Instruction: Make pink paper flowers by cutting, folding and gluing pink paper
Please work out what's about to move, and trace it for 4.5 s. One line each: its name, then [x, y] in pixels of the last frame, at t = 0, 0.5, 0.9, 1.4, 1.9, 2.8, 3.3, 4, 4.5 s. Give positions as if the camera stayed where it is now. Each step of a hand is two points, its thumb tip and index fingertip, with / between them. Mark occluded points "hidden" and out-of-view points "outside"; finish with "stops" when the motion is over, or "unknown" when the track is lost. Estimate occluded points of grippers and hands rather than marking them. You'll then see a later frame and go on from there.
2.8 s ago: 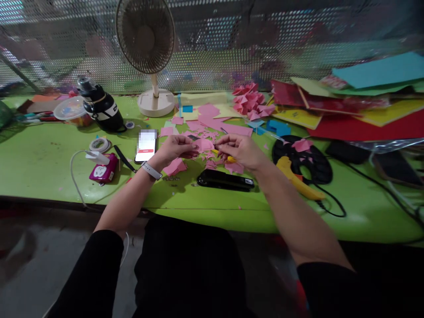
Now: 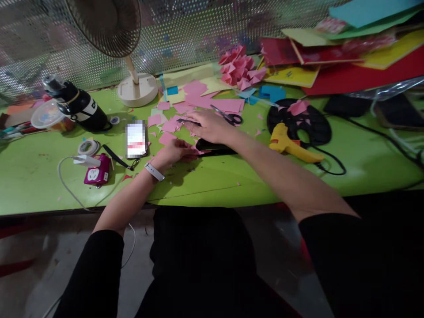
right hand: [182, 125]/[182, 119] [182, 133]/[181, 122] stops

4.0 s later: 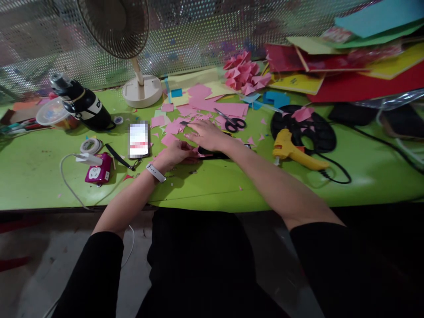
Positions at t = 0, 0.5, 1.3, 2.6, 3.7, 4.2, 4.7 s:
left hand: [200, 153]/[195, 152] [199, 153]/[195, 153] [200, 152]/[195, 152] [231, 130]/[224, 140] [231, 129]/[225, 141] [229, 130]/[223, 141] [216, 120]/[223, 111]

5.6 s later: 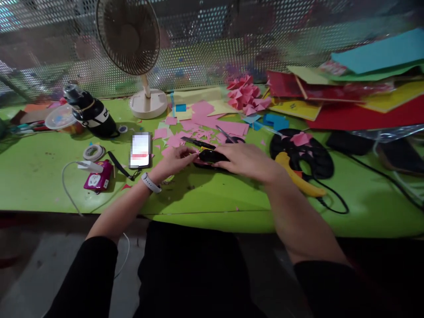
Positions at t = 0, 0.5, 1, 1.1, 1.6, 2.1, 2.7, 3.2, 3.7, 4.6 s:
folded pink paper flower: [197, 160] [200, 157] [199, 151] [200, 151] [199, 151] [196, 149] [195, 148] [192, 148] stops
black stapler: [221, 159] [223, 153] [233, 138] [233, 137] [234, 142] stops
left hand: [198, 156]/[198, 155] [198, 156]/[199, 152] [197, 153]/[192, 155] [197, 152]/[193, 155] [198, 152]/[194, 154] [194, 146]/[191, 152] [195, 147]/[192, 151] [194, 146]/[191, 149] stops
right hand: [215, 163]/[215, 158] [217, 158]/[216, 153] [228, 135]/[225, 126] [226, 136]/[222, 127] [221, 132]/[214, 129] [204, 154]/[196, 148] [202, 152]/[196, 149] [201, 153]/[193, 152] stops

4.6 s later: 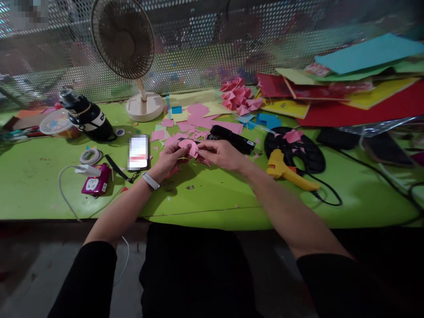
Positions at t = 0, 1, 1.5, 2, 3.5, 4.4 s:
folded pink paper flower: [189, 148] [197, 155] [196, 157] [195, 158] [194, 148] [193, 151]
left hand: [190, 147]/[190, 148] [200, 163]/[198, 156] [199, 166]/[199, 159] [199, 163]/[198, 159] [189, 152]/[194, 144] [189, 152]/[193, 145]
right hand: [197, 154]/[192, 154] [199, 158]/[191, 151] [199, 162]/[192, 154] [199, 160]/[192, 153] [197, 149]/[199, 147] [197, 150]/[199, 148]

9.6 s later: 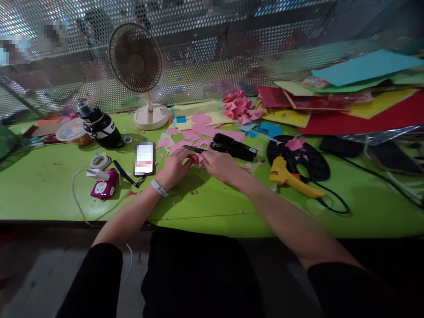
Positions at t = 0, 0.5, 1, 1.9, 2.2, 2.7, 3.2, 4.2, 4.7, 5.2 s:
folded pink paper flower: [197, 159] [198, 149] [200, 150] [204, 146] [204, 148] [201, 154] [201, 155] [200, 158] [196, 161] [197, 155]
left hand: [192, 159]/[195, 157] [192, 153]/[193, 153] [193, 154]/[194, 153] [190, 150]/[194, 143] [191, 152]/[195, 145] [196, 157]/[199, 151] [194, 158]/[199, 156] [195, 160]/[195, 161] [195, 167]/[196, 163] [193, 160]/[195, 164]
right hand: [202, 159]/[200, 160] [214, 145]/[206, 144] [205, 147]/[197, 144] [206, 150]/[204, 146] [205, 151]/[203, 146] [201, 155]/[201, 154] [205, 155]/[201, 156] [201, 159]/[198, 162] [198, 167]/[191, 167] [202, 159]/[198, 159]

